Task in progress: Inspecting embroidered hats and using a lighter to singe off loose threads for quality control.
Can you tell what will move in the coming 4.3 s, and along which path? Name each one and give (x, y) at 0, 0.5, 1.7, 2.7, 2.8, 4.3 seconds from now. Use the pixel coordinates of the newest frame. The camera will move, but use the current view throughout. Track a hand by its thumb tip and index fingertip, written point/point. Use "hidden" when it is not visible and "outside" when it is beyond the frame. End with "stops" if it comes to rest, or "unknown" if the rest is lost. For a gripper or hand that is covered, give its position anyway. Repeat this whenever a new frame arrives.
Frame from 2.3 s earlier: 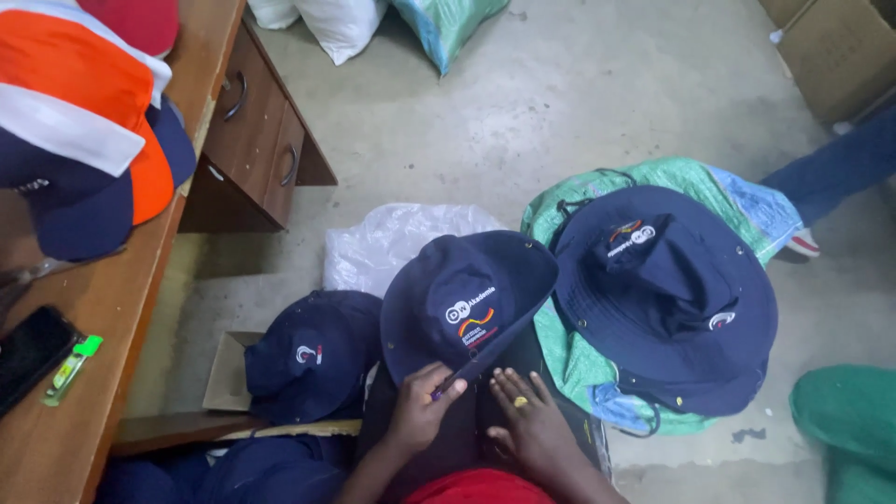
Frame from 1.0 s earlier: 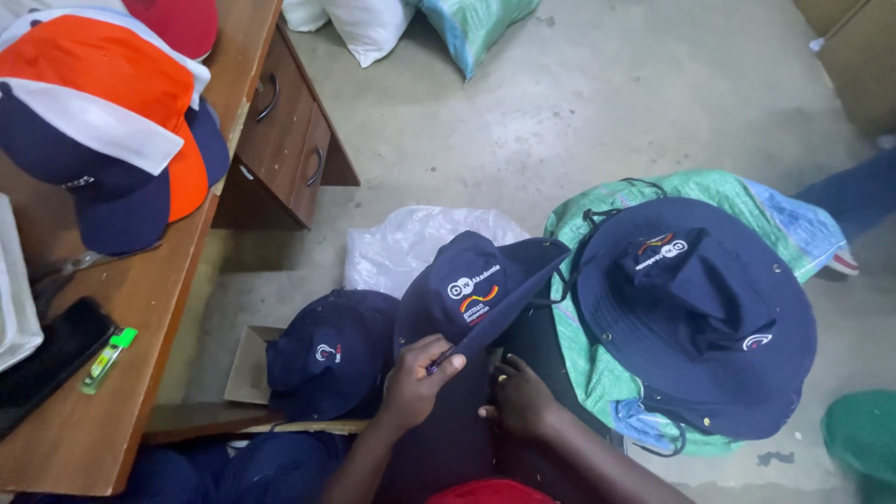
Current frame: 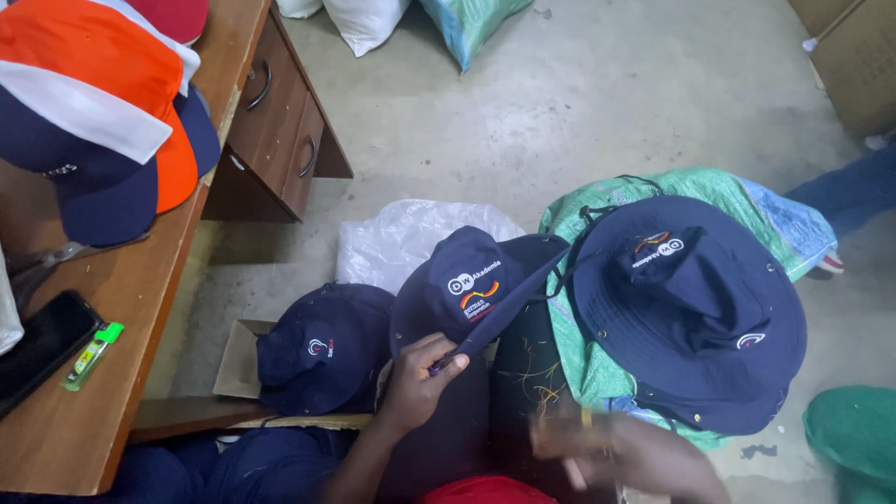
navy embroidered bucket hat: (473, 294) (492, 332) (549, 352) (541, 354) (542, 357) (522, 353)
purple thread snips: (440, 365) (502, 451) (499, 395) (493, 390) (490, 392) (466, 378)
left hand: (466, 355)/(452, 373) (527, 443)/(525, 434) (506, 400)/(496, 361) (499, 393)/(490, 368) (497, 393)/(486, 366) (474, 390)/(487, 371)
right hand: (569, 480)/(539, 456) (548, 376)/(517, 355) (536, 423)/(526, 381) (529, 423)/(535, 386) (524, 436)/(526, 432) (545, 418)/(544, 377)

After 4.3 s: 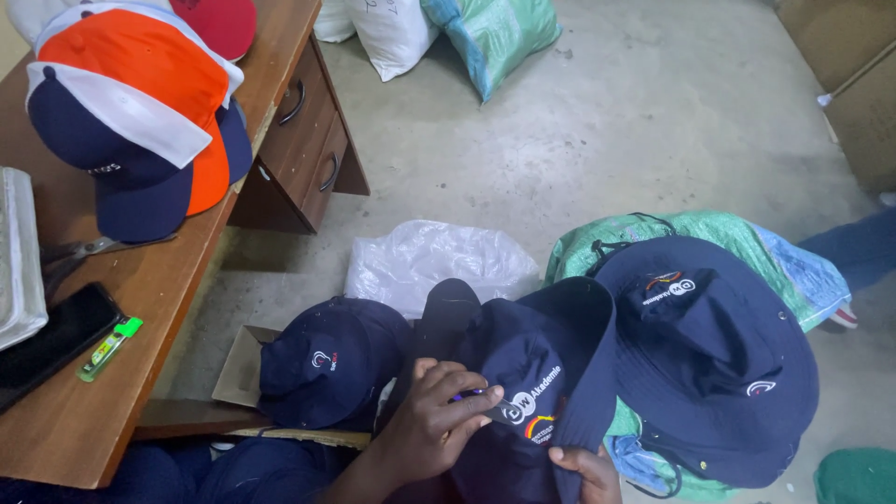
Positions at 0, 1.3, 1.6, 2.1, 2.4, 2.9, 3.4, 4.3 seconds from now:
purple thread snips: (479, 400) (483, 408) (480, 404) (488, 414) (487, 416) (472, 410) (487, 414) (492, 419)
right hand: (553, 449)/(553, 408) (555, 448)/(553, 411) (557, 449)/(550, 415) (552, 455)/(551, 409) (554, 455)/(555, 419) (547, 457)/(542, 416) (543, 469)/(544, 454) (545, 461)/(549, 419)

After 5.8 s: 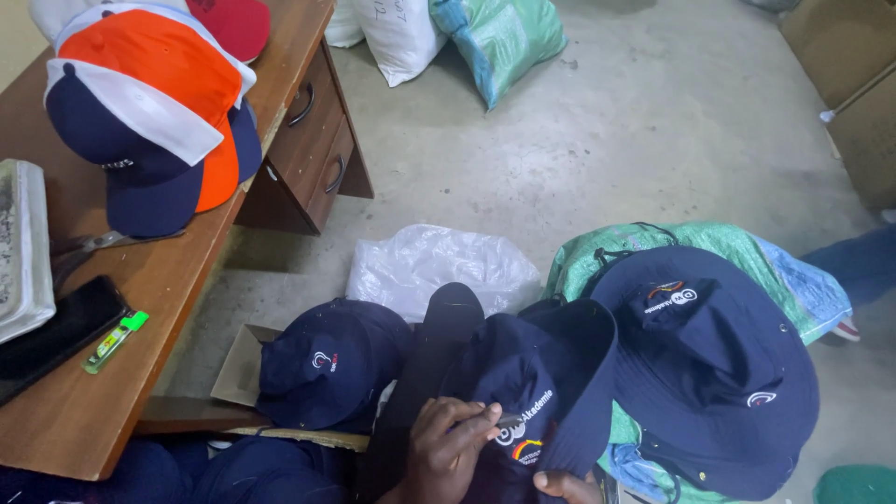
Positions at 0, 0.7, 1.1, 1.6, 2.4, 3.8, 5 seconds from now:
purple thread snips: (491, 421) (487, 420) (486, 411) (489, 418) (496, 414) (510, 437) (505, 425)
left hand: (499, 421)/(498, 411) (497, 427)/(501, 411) (489, 417)/(495, 395) (492, 422)/(495, 411) (501, 430)/(511, 399) (516, 447)/(508, 420) (506, 439)/(498, 414)
right hand: (542, 476)/(553, 439) (543, 475)/(553, 433) (539, 480)/(551, 446) (536, 475)/(548, 434) (542, 425)/(562, 386) (554, 437)/(524, 412) (541, 435)/(518, 409)

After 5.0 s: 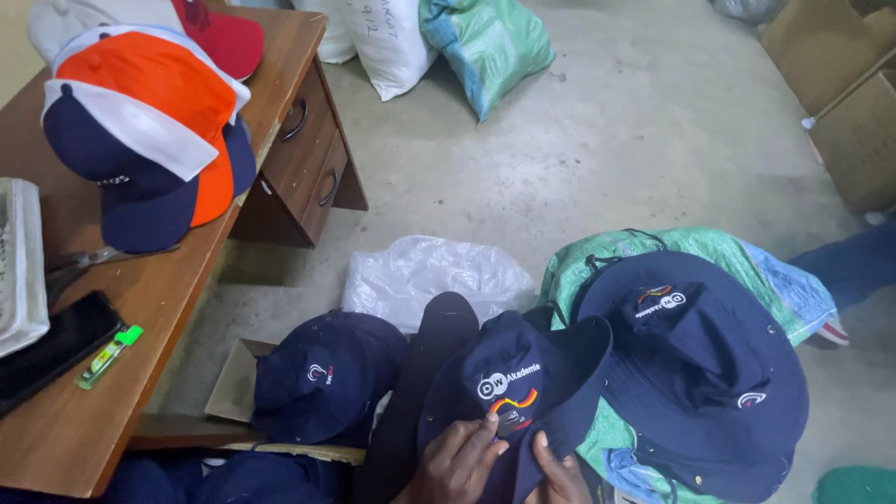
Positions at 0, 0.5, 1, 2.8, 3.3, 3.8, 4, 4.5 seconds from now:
purple thread snips: (500, 428) (499, 429) (499, 429) (488, 411) (490, 419) (483, 419) (491, 416) (501, 413)
left hand: (502, 442)/(493, 418) (500, 438)/(495, 419) (503, 437)/(499, 417) (488, 421)/(487, 384) (493, 429)/(490, 396) (492, 429)/(489, 398) (492, 425)/(498, 402) (497, 424)/(509, 398)

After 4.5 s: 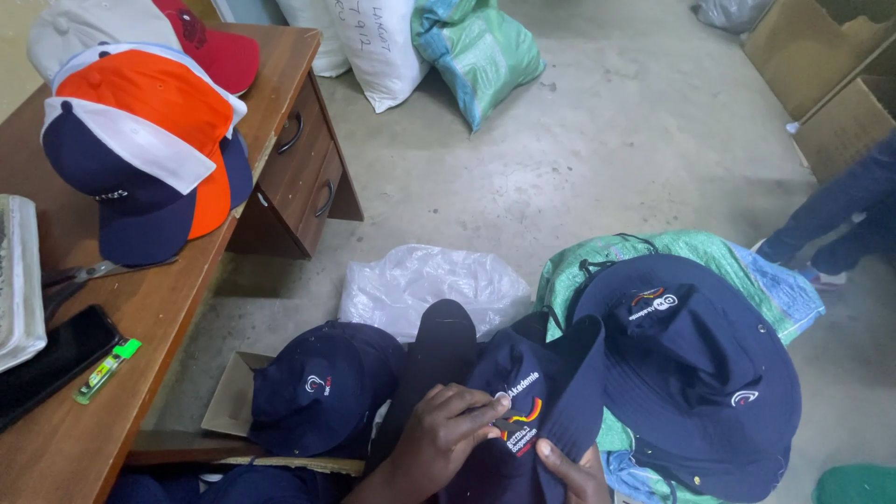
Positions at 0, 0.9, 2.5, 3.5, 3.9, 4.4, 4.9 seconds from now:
navy embroidered bucket hat: (529, 403) (523, 404) (527, 367) (515, 385) (531, 386) (522, 381) (517, 381)
left hand: (496, 428)/(508, 402) (494, 423)/(503, 404) (491, 501)/(454, 499) (534, 491)/(560, 453) (498, 495)/(530, 469) (495, 438)/(513, 407) (490, 436)/(509, 410)
right hand: (539, 442)/(545, 393) (541, 438)/(535, 401) (566, 448)/(544, 432) unknown

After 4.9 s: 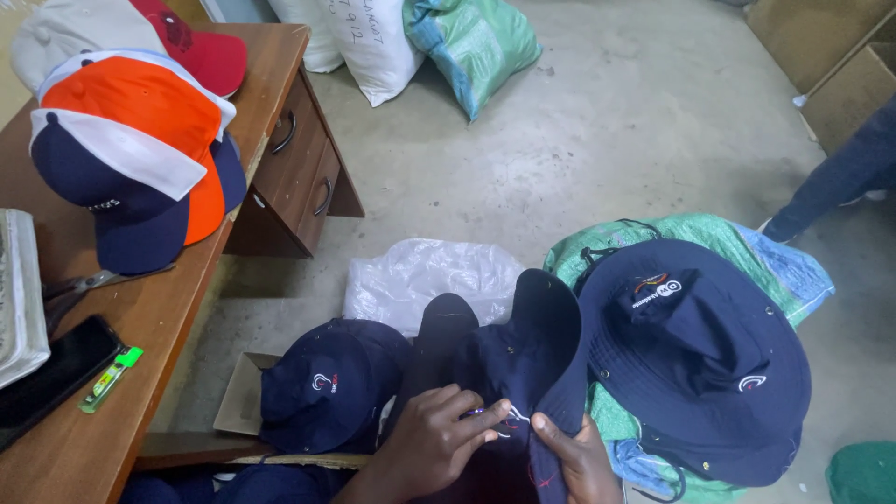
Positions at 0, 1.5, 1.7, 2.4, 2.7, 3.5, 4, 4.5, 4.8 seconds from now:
navy embroidered bucket hat: (518, 375) (512, 383) (512, 382) (514, 381) (519, 378) (548, 375) (555, 379) (512, 352) (531, 344)
purple thread snips: (490, 417) (498, 426) (499, 428) (503, 426) (481, 418) (381, 383) (389, 340) (481, 445) (481, 456)
left hand: (492, 433)/(508, 406) (494, 431)/(508, 413) (492, 431)/(508, 415) (489, 423)/(511, 413) (493, 427)/(499, 391) (407, 365)/(416, 384) (390, 349)/(389, 358) (495, 437)/(496, 444) (504, 463)/(496, 468)
right hand: (536, 417)/(534, 387) (524, 424)/(519, 395) (523, 421)/(520, 393) (527, 417)/(527, 389) (551, 404)/(535, 388) (594, 395)/(577, 387) (605, 393)/(567, 379) (529, 355)/(526, 377) (577, 320)/(563, 312)

